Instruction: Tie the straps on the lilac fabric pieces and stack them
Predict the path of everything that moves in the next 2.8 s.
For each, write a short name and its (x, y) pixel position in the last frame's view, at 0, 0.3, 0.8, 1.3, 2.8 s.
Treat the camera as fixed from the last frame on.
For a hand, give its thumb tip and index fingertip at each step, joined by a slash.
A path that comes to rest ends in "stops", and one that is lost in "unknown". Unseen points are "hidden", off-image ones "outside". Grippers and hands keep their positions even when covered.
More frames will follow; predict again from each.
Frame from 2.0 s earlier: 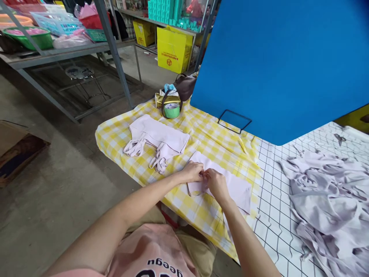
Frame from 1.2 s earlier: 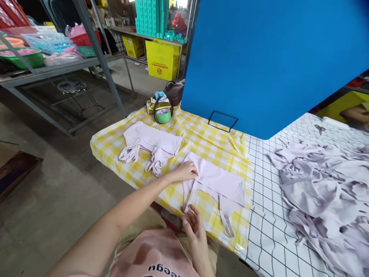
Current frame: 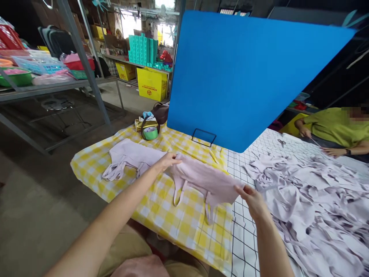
lilac fabric top with straps: (205, 179) (217, 161) (198, 152) (181, 209) (143, 158)
left hand: (183, 162)/(182, 163) (186, 140)/(185, 142) (167, 128)/(166, 134) (142, 207)/(150, 210) (125, 139)/(125, 141)
right hand: (234, 185)/(232, 186) (254, 169)/(254, 172) (238, 151)/(236, 153) (215, 232)/(213, 232) (164, 154)/(165, 156)

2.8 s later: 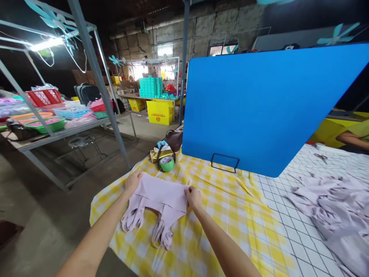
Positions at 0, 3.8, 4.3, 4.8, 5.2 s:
right hand: (185, 188)/(186, 191) outside outside (363, 244)/(341, 236) outside

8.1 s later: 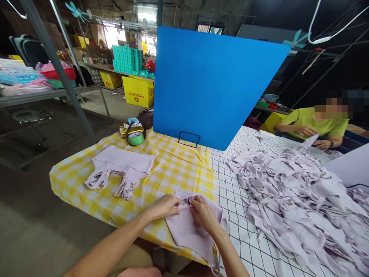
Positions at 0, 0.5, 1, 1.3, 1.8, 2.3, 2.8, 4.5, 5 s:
lilac fabric top with straps: (190, 223) (194, 216) (202, 199) (192, 184) (185, 192) (196, 174) (205, 173) (181, 199) (176, 189)
left hand: (179, 211)/(178, 210) (182, 234)/(184, 216) (191, 187)/(196, 192) (185, 169)/(198, 177) (176, 173)/(180, 177) (196, 150)/(195, 152) (187, 185)/(191, 183) (177, 163)/(174, 173) (177, 160)/(180, 167)
right hand: (193, 206)/(188, 209) (200, 243)/(198, 246) (215, 175)/(216, 179) (212, 183)/(206, 186) (201, 180)/(200, 189) (220, 160)/(218, 174) (228, 150)/(222, 158) (200, 207)/(194, 198) (183, 213)/(176, 198)

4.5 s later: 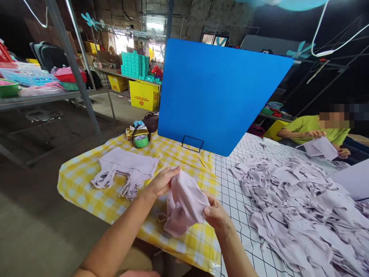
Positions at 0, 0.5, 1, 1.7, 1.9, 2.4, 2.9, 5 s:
lilac fabric top with straps: (186, 202) (181, 192) (193, 208) (197, 215) (200, 207) (212, 196) (188, 209) (195, 221)
left hand: (183, 166)/(179, 176) (182, 163)/(186, 171) (173, 173)/(173, 182) (188, 201)/(184, 199) (178, 182)/(172, 182) (170, 182)/(164, 177) (207, 195)/(199, 195) (167, 182)/(168, 183)
right hand: (205, 210)/(198, 202) (188, 216)/(180, 201) (215, 201)/(213, 210) (216, 211)/(216, 213) (226, 222)/(234, 231) (258, 199)/(265, 204) (200, 191)/(196, 188) unknown

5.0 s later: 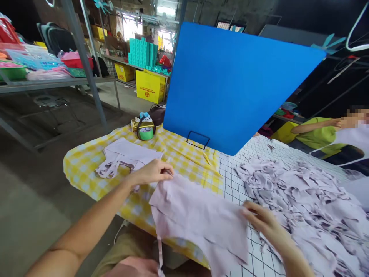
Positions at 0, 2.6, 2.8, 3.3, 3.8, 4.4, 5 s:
lilac fabric top with straps: (199, 219) hidden (188, 191) stops

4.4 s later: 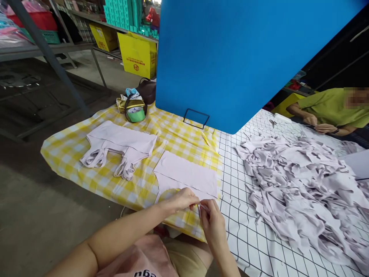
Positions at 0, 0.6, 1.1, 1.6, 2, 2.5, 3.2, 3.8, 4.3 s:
left hand: (199, 202)/(195, 207) (197, 190)/(199, 189) (196, 186)/(199, 186) (197, 185)/(199, 186) (197, 185)/(198, 187) (196, 187)/(198, 187) (196, 188)/(198, 187) (181, 185)/(192, 177) (167, 195)/(174, 177)
right hand: (202, 207)/(199, 206) (205, 189)/(202, 191) (203, 187)/(201, 189) (205, 186)/(201, 188) (205, 186)/(201, 187) (205, 187)/(201, 187) (203, 188)/(203, 190) (195, 249)/(195, 243) unknown

